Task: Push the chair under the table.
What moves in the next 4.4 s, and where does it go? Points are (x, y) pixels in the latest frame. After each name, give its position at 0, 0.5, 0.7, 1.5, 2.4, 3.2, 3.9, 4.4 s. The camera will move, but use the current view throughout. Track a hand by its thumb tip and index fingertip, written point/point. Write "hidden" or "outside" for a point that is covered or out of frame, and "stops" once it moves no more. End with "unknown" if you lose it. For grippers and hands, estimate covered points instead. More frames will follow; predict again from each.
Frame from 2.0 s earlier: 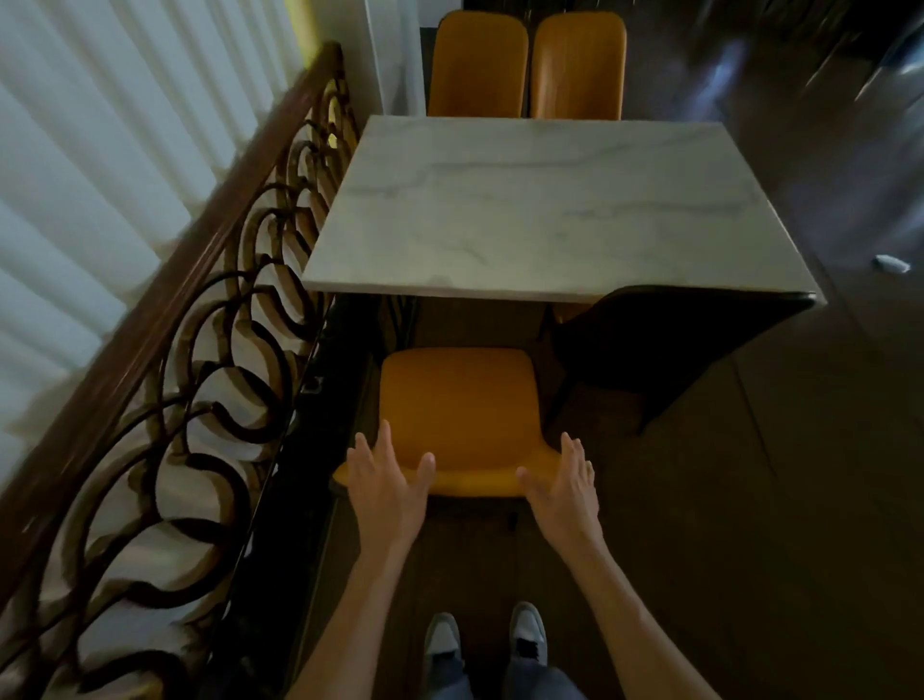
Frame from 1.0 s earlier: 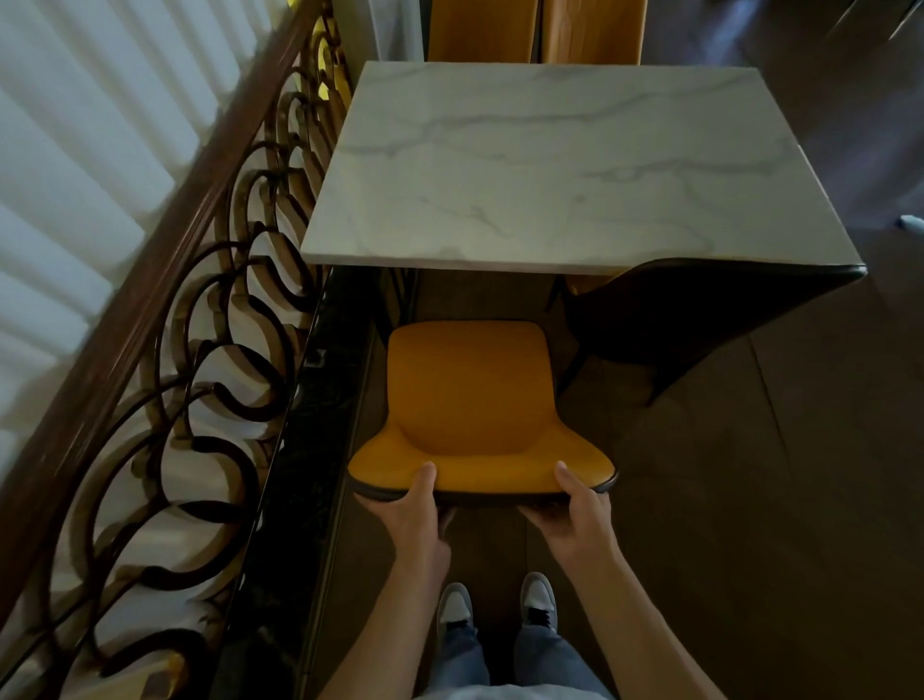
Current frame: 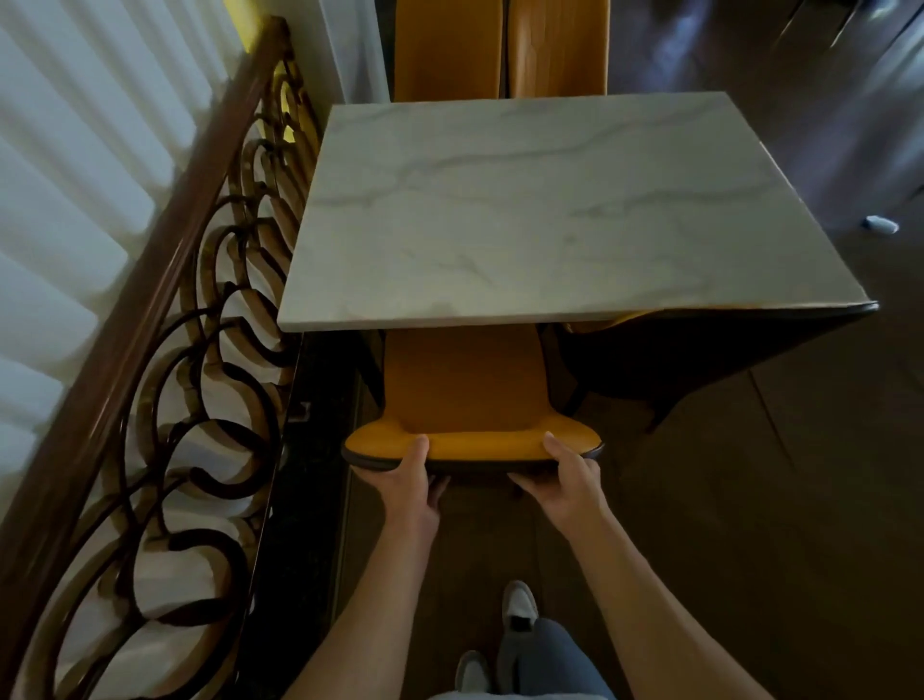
orange padded chair: (469, 404) (478, 368) (480, 361) (473, 356) (483, 349) (483, 349) (483, 349) hidden
left hand: (430, 439)/(359, 454) (447, 350)/(384, 371) (452, 331)/(395, 353) (442, 304)/(384, 327) (449, 274)/(378, 266) (606, 162)/(562, 80) outside outside
right hand: (538, 440)/(557, 438) (540, 349)/(554, 355) (542, 330)/(555, 335) (529, 309)/(547, 318) (530, 282)/(575, 263) (645, 173)/(721, 112) outside outside

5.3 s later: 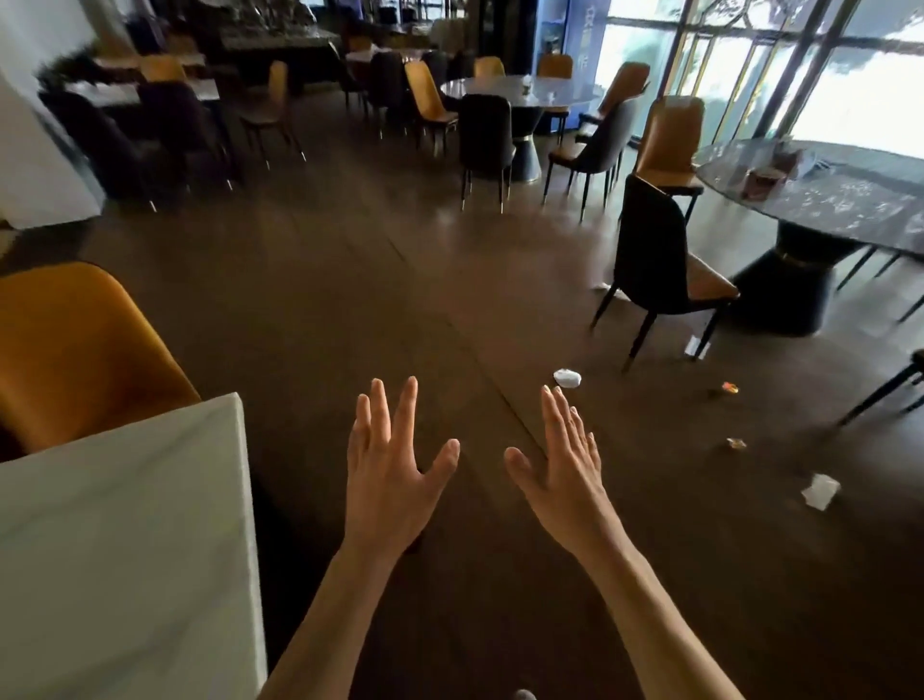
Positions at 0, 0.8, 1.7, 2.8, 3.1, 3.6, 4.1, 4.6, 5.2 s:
left hand: (456, 437)/(406, 376) (402, 221)/(366, 199) (301, 145)/(268, 129) (78, 171)/(33, 168) (31, 163)/outside outside outside (13, 235)/(33, 242) (63, 271)/(113, 276)
right hand: (509, 444)/(550, 383) (429, 223)/(442, 193) (317, 145)/(321, 127) (90, 155)/(74, 146) (40, 151)/(18, 144) outside outside outside outside

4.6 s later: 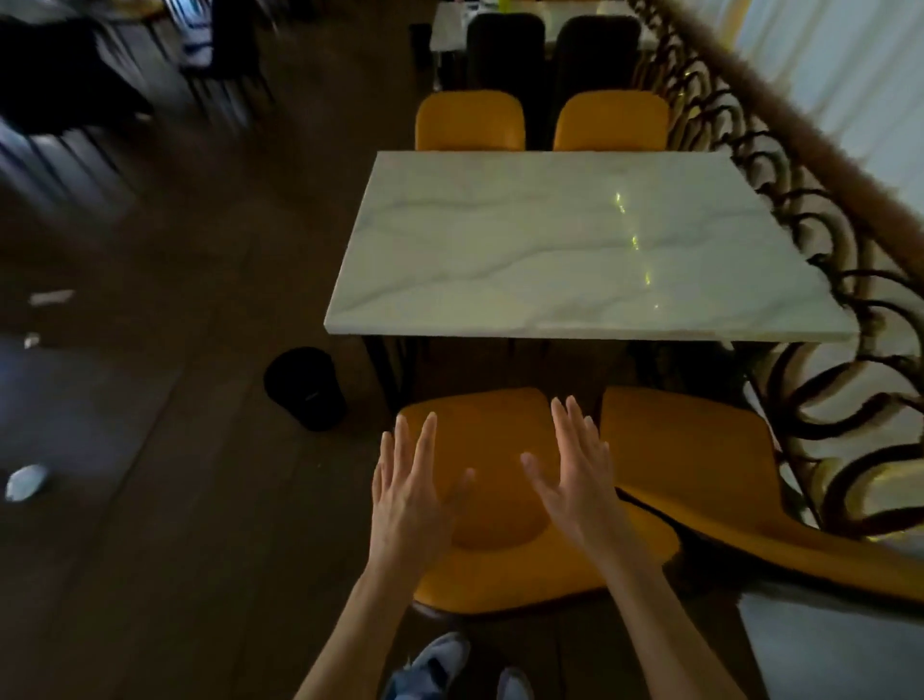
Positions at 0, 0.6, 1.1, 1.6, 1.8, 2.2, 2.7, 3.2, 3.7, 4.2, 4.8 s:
orange padded chair: (498, 505) (498, 505) (506, 507) (502, 495) (497, 474) (477, 421) (467, 388) (472, 366) (477, 363) (465, 368) (465, 368)
left hand: (471, 468)/(426, 410) (472, 573)/(400, 573) (483, 573)/(433, 586) (467, 551)/(421, 564) (456, 521)/(416, 534) (423, 435)/(391, 446) (408, 363)/(377, 374) (420, 331)/(389, 343) (425, 325)/(396, 342) (437, 315)/(390, 303) (632, 288)/(584, 233)
right hand: (522, 452)/(553, 397) (615, 542)/(656, 505) (628, 542)/(657, 540) (610, 526)/(631, 525) (594, 502)/(615, 504) (548, 437)/(568, 448) (522, 375)/(542, 385) (526, 340)/(542, 347) (532, 332)/(545, 344) (534, 319)/(581, 319) (659, 291)/(698, 245)

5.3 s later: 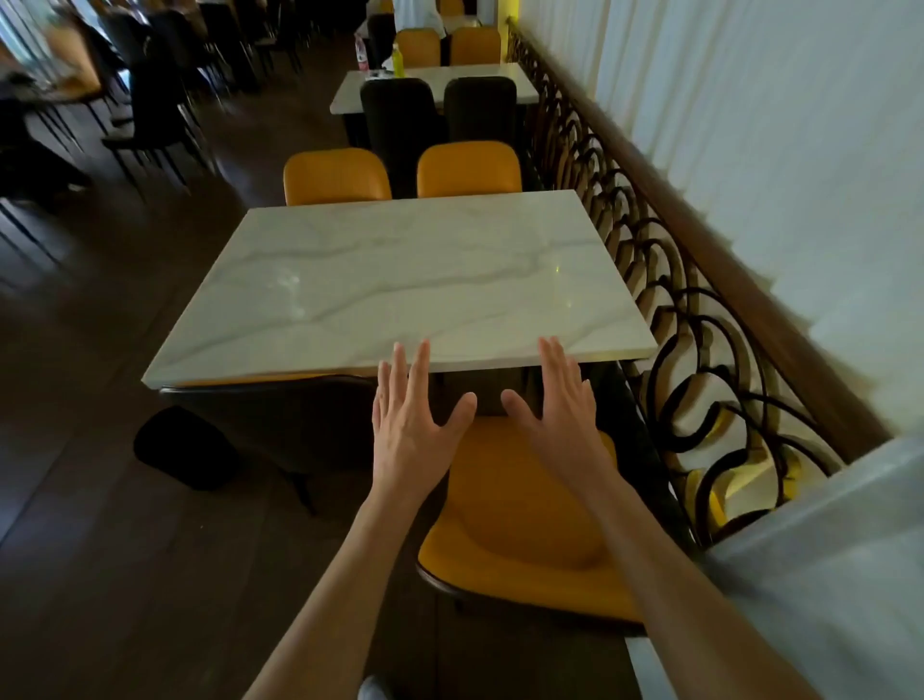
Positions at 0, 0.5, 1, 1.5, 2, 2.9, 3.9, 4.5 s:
orange padded chair: (531, 527) (531, 527) (538, 515) (537, 519) (534, 512) (515, 438) (515, 414) (514, 414)
left hand: (473, 390)/(419, 336) (479, 528)/(418, 492) (477, 554)/(441, 557) (474, 570)/(442, 563) (483, 571)/(445, 568) (476, 429)/(450, 438) (460, 364)/(441, 375) (460, 363)/(443, 376)
right hand: (502, 390)/(543, 336) (601, 530)/(647, 493) (644, 593)/(672, 602) (631, 597)/(657, 587) (636, 581)/(654, 563) (599, 421)/(613, 425) (574, 355)/(583, 367) (575, 355)/(583, 367)

